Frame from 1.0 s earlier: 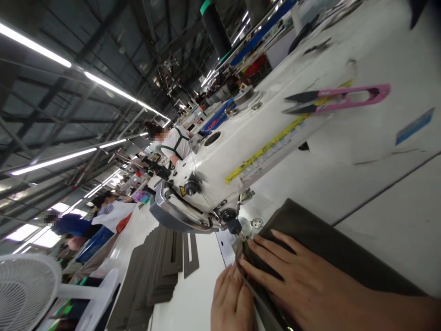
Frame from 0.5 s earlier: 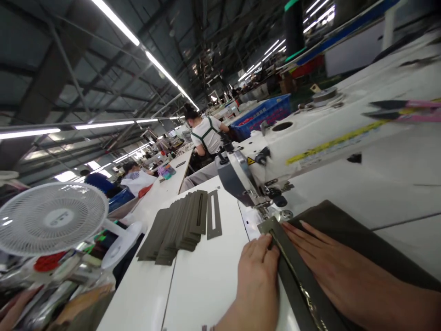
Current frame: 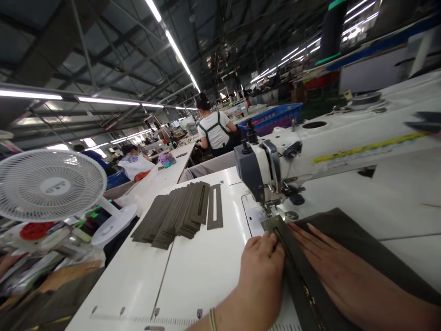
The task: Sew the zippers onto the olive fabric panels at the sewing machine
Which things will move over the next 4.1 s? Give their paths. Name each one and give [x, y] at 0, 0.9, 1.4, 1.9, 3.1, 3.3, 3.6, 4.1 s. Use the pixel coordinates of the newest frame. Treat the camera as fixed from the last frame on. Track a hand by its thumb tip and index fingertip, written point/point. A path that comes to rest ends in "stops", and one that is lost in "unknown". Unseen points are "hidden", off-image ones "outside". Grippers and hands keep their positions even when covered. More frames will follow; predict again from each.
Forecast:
olive fabric panel with zipper: [334, 271] [315, 242] [318, 244] [323, 250] [337, 249] [337, 249] [328, 239] [314, 220]
left hand: [279, 252]/[288, 246] [279, 232]/[282, 229] [277, 232]/[280, 228] [276, 232]/[280, 229] [279, 258]/[285, 247] [281, 258]/[285, 247] [278, 248]/[281, 240] [266, 230]/[274, 227]
right hand: [303, 264]/[275, 238] [302, 247]/[276, 222] [301, 240]/[281, 214] [299, 242]/[275, 216] [338, 304]/[302, 298] [343, 308]/[304, 300] [326, 289]/[294, 283] [303, 249]/[287, 258]

